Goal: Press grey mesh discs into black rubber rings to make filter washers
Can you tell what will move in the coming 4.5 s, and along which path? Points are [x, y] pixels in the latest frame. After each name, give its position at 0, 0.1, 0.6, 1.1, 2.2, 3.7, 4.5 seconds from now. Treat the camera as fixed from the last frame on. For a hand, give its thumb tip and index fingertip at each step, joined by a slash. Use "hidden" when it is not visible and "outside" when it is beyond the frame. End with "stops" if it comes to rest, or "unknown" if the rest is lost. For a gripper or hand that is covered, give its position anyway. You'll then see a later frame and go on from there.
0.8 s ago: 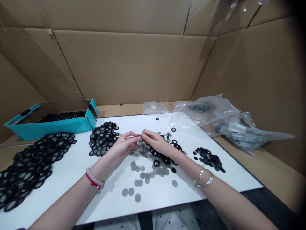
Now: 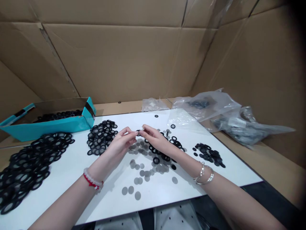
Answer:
black rubber ring: [139, 132] [140, 133] [139, 135] [141, 138] [139, 136] stops
grey mesh disc: [139, 132] [140, 133] [139, 135] [141, 138] [139, 136] stops
left hand: [140, 133]/[132, 137] [142, 134]/[134, 137] [142, 135]/[137, 134] [146, 141]/[139, 140] [142, 138]/[139, 134] [142, 137]/[136, 136] [140, 136]/[137, 136]
right hand: [140, 131]/[147, 136] [141, 129]/[147, 136] [141, 131]/[148, 136] [141, 134]/[150, 139] [139, 133]/[146, 140] [140, 134]/[147, 139] [137, 142]/[142, 136]

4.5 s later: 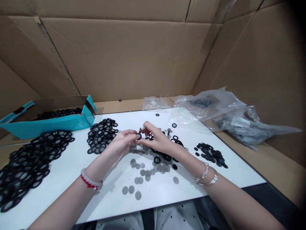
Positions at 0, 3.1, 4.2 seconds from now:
black rubber ring: [157, 160] [157, 160] [138, 130]
right hand: [138, 141]/[143, 135] [163, 165]/[162, 171] [139, 132]/[141, 127]

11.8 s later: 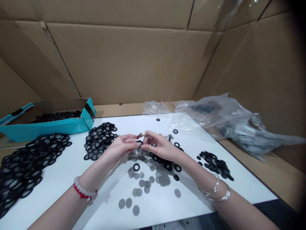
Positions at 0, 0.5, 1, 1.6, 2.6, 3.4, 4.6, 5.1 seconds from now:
black rubber ring: [136, 167] [136, 167] [136, 167] [136, 167] [140, 142] [139, 141] [141, 142] [142, 145]
grey mesh disc: hidden hidden hidden hidden [142, 138] [140, 141] [141, 142] [142, 145]
left hand: [142, 145]/[139, 138] [142, 144]/[139, 138] [142, 146]/[140, 142] [135, 158]/[137, 155] [141, 143]/[140, 141] [141, 142]/[137, 139] [143, 143]/[139, 139] [145, 146]/[141, 140]
right hand: [142, 146]/[143, 145] [142, 142]/[151, 147] [139, 153]/[146, 146] [142, 161]/[143, 162] [142, 143]/[143, 142] [143, 138]/[150, 144] [143, 140]/[148, 146] [143, 140]/[149, 148]

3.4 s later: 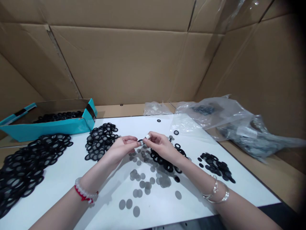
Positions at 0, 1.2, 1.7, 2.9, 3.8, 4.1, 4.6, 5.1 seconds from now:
black rubber ring: [140, 141] [142, 143] [142, 145] [142, 143] [141, 144] [125, 142] hidden hidden
grey mesh disc: [141, 141] [142, 143] [143, 145] [142, 143] [141, 144] [124, 142] hidden hidden
left hand: [142, 142]/[138, 140] [143, 144]/[140, 139] [145, 147]/[142, 140] [145, 145]/[140, 140] [145, 145]/[143, 142] [127, 142]/[125, 140] [131, 142]/[133, 141] [147, 163]/[155, 167]
right hand: [143, 139]/[151, 145] [144, 141]/[149, 147] [144, 141]/[150, 149] [144, 140]/[151, 148] [141, 150]/[146, 147] [148, 152]/[148, 146] [168, 135]/[166, 140] [174, 194]/[169, 189]

